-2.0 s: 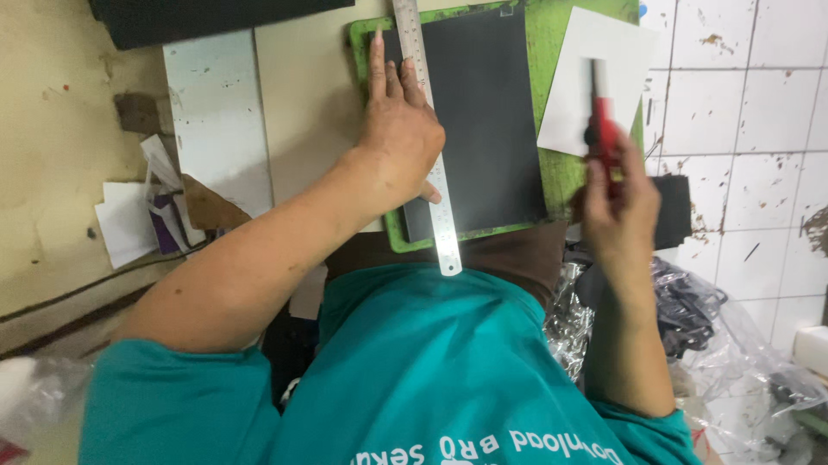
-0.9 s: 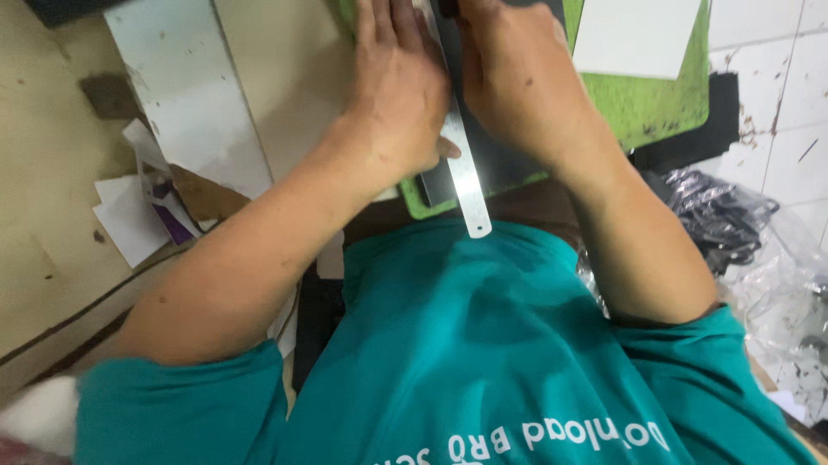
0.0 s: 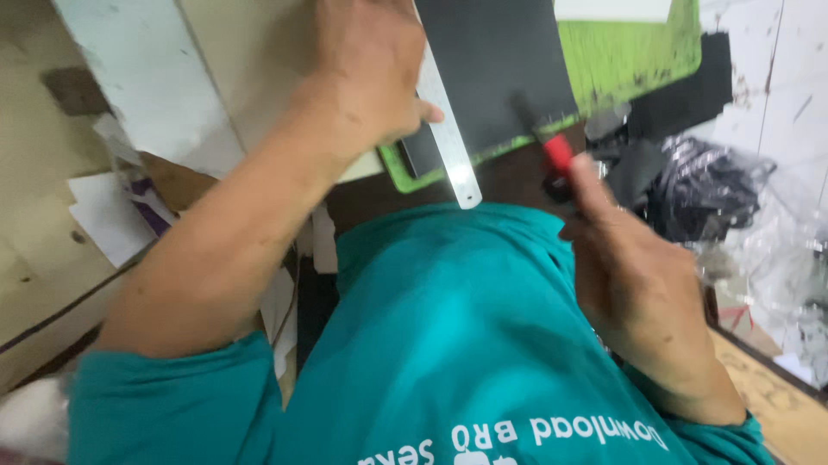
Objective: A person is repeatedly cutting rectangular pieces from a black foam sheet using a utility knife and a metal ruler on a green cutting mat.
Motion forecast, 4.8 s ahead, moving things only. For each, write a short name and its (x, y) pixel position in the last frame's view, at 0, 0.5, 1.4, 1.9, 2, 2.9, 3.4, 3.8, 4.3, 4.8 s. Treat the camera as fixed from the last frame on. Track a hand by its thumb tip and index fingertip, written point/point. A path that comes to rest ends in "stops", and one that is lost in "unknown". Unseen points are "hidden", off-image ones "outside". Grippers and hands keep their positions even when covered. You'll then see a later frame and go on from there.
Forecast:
red utility knife: (556, 152) outside (493, 190) (518, 75) outside (465, 109) (525, 205) (467, 138) outside outside
metal ruler: (433, 90) (420, 57) (438, 95) (418, 48) (413, 39) (430, 87) (417, 56) (404, 43) outside outside
narrow black foam strips: hidden hidden hidden hidden hidden hidden hidden (384, 80) (403, 53) (250, 93)
left hand: (440, 118)/(390, 17) (434, 125)/outside (443, 114)/(384, 80) (441, 124)/outside (442, 123)/outside (439, 121)/(384, 3) (441, 121)/outside (375, 14)/outside (409, 23)/outside (222, 91)/(168, 68)
right hand: (574, 233)/(572, 164) (448, 19)/outside (520, 255)/(509, 196) (536, 159)/(538, 79) (489, 81)/outside (488, 174)/(476, 102) (529, 251)/(531, 196) (446, 203)/(473, 173) (510, 62)/(527, 40) (512, 52)/(525, 26)

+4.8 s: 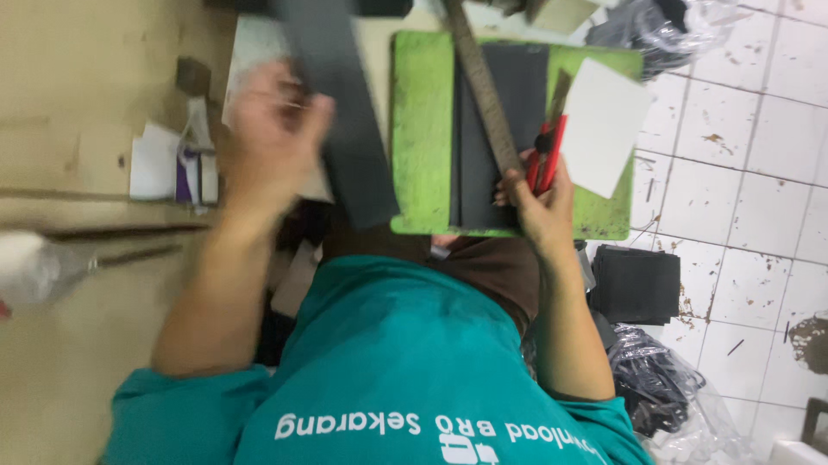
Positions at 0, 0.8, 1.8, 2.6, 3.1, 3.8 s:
red utility knife: (550, 142) (525, 143) (565, 140) (519, 181) (380, 233) (324, 188)
metal ruler: (484, 97) (464, 110) (507, 104) (444, 107) (315, 167) (334, 140)
stack of black foam sheets: (492, 145) (492, 145) (473, 151) (218, 129) (74, 188) (161, 111)
narrow black foam strips: (339, 110) (291, 194) hidden hidden hidden hidden
left hand: (324, 101)/(302, 73) (274, 203)/(254, 202) (461, 128)/(437, 110) (192, 156)/(160, 117) (71, 218)/(28, 181) (125, 164)/(90, 101)
right hand: (511, 171)/(524, 160) (501, 160)/(510, 154) (511, 165)/(511, 161) (480, 204)/(483, 191) (366, 247)/(370, 231) (361, 215)/(348, 176)

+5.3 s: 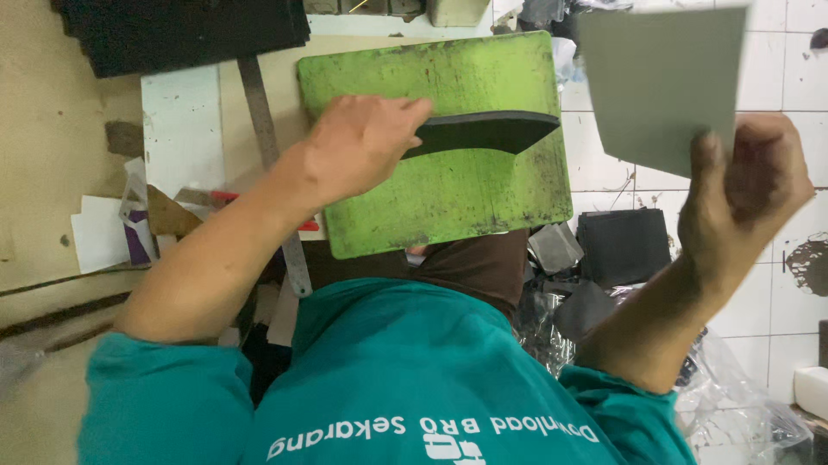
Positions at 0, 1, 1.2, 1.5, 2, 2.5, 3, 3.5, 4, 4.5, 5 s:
stack of black foam sheets: (466, 129) (439, 160) (436, 155) (436, 170) (433, 173) (439, 149) (441, 158) (440, 148) (441, 177) (433, 173) (431, 170)
white rectangular card: (662, 88) (434, 170) (434, 169) (434, 178) (439, 181) (433, 172) (435, 173) (433, 169) (441, 176) (435, 172) (433, 171)
left hand: (414, 139)/(403, 133) (381, 173)/(382, 152) (386, 177)/(387, 155) (388, 183)/(390, 169) (384, 186)/(387, 174) (377, 175)/(368, 162) (378, 175)/(373, 166) (375, 174)/(370, 166) (384, 175)/(369, 181) (390, 168)/(377, 172) (392, 170)/(370, 168)
right hand: (703, 129)/(705, 137) (493, 170)/(506, 153) (487, 174)/(495, 157) (486, 179)/(495, 165) (485, 186)/(497, 169) (488, 176)/(494, 167) (489, 180)/(495, 179) (486, 181)/(494, 183) (495, 180)/(495, 165) (469, 174)/(491, 166) (477, 173)/(507, 146)

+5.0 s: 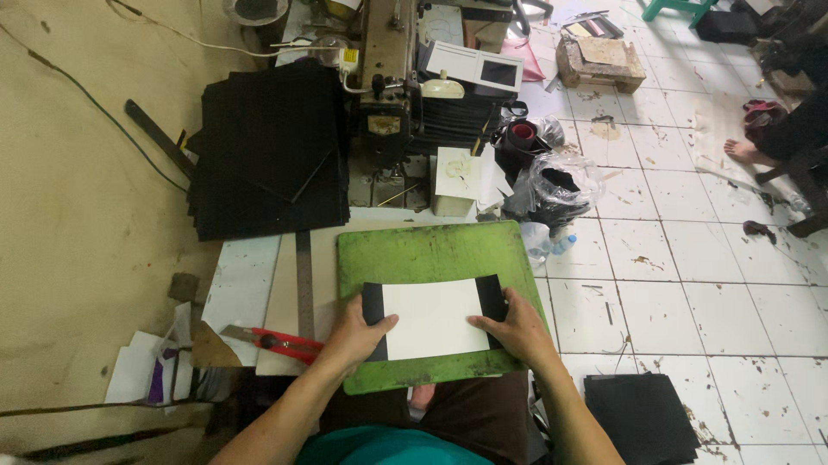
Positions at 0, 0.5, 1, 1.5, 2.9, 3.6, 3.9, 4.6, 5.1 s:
left hand: (402, 317)/(385, 315) (385, 321)/(360, 280) (385, 369)/(380, 294) (384, 367)/(381, 294) (383, 368)/(382, 295) (382, 368)/(383, 297) (392, 360)/(375, 288) (372, 331)/(354, 307) (368, 329)/(354, 305)
right hand: (470, 320)/(493, 301) (474, 321)/(502, 292) (476, 321)/(482, 301) (475, 322)/(483, 302) (489, 357)/(483, 303) (488, 357)/(482, 303) (490, 351)/(487, 299) (506, 320)/(509, 300) (500, 324)/(502, 299)

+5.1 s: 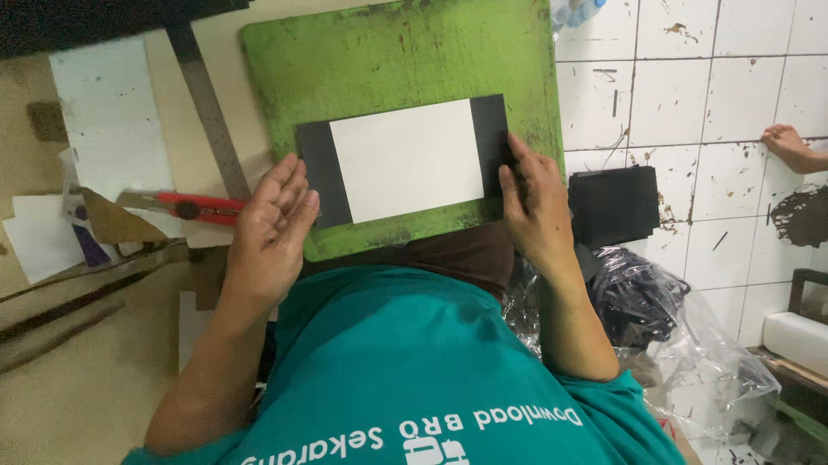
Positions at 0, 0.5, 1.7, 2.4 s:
left hand: (315, 199)/(290, 158) (361, 222)/(303, 131) (368, 229)/(359, 129) (370, 228)/(362, 129)
right hand: (503, 168)/(511, 131) (486, 190)/(503, 133) (480, 203)/(481, 158) (481, 204)/(483, 158)

